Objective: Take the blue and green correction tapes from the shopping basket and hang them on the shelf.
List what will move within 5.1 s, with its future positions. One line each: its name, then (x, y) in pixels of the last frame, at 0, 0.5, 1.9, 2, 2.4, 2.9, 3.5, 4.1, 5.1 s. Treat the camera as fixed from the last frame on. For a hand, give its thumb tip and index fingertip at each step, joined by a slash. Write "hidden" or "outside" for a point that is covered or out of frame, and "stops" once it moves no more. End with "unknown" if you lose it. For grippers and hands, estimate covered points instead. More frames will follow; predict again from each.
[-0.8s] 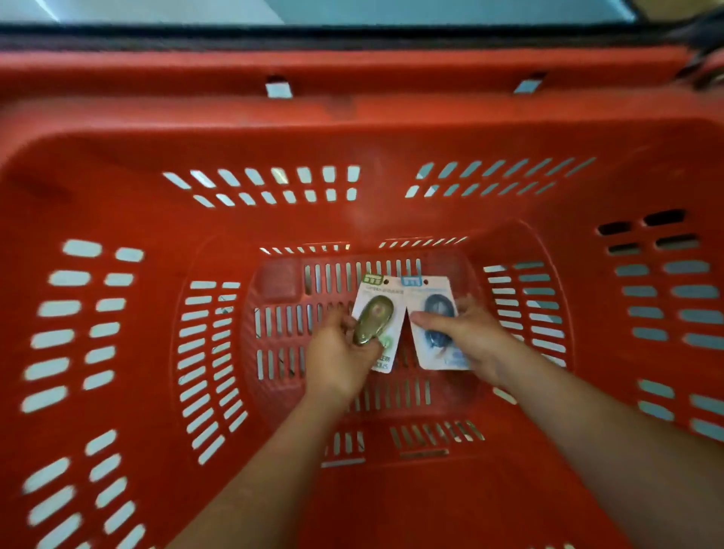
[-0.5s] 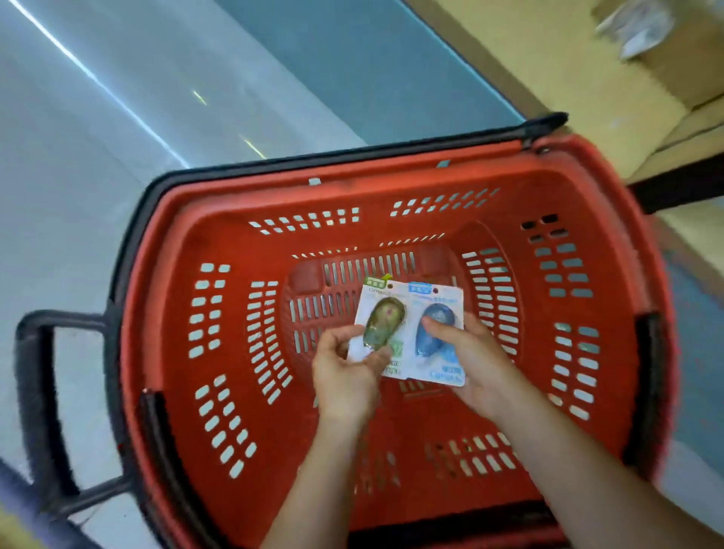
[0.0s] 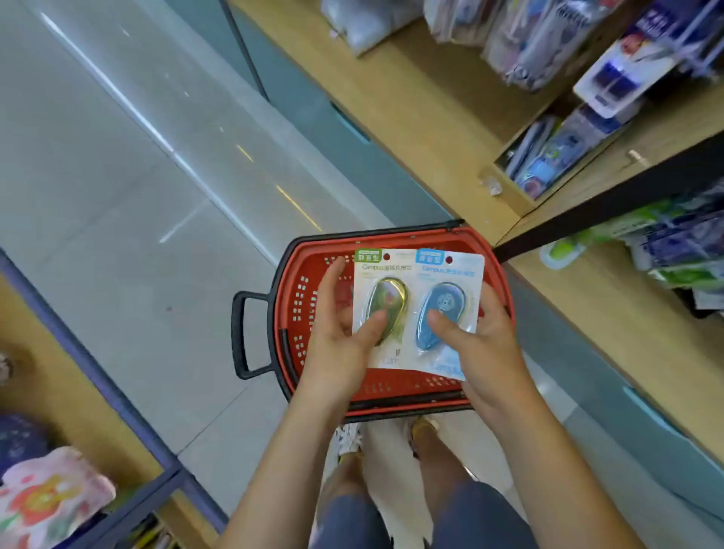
blue correction tape pack: (445, 314) outside hidden hidden hidden hidden hidden hidden hidden
green correction tape pack: (385, 309) (653, 375) hidden hidden hidden hidden hidden hidden hidden
left hand: (389, 305)/(356, 261) (655, 457)/(577, 49) unknown
right hand: (426, 315)/(442, 274) outside unknown

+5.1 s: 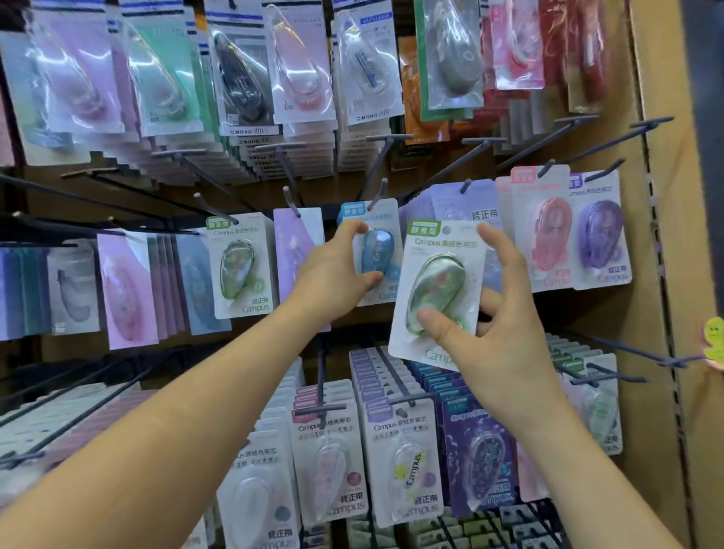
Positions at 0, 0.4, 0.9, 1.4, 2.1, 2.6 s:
green correction tape pack: (438, 294) (397, 310) (229, 275) (198, 263) (214, 267) (240, 266)
left hand: (380, 272)/(365, 228) (364, 213)/(405, 252) (223, 197)/(216, 203) (203, 192)/(197, 193) (187, 267)/(169, 212) (213, 264)/(223, 225)
right hand: (419, 311)/(475, 225) (390, 356)/(398, 316) (262, 299)/(285, 332) (224, 302)/(229, 319) (246, 303)/(250, 325) (247, 331)/(259, 291)

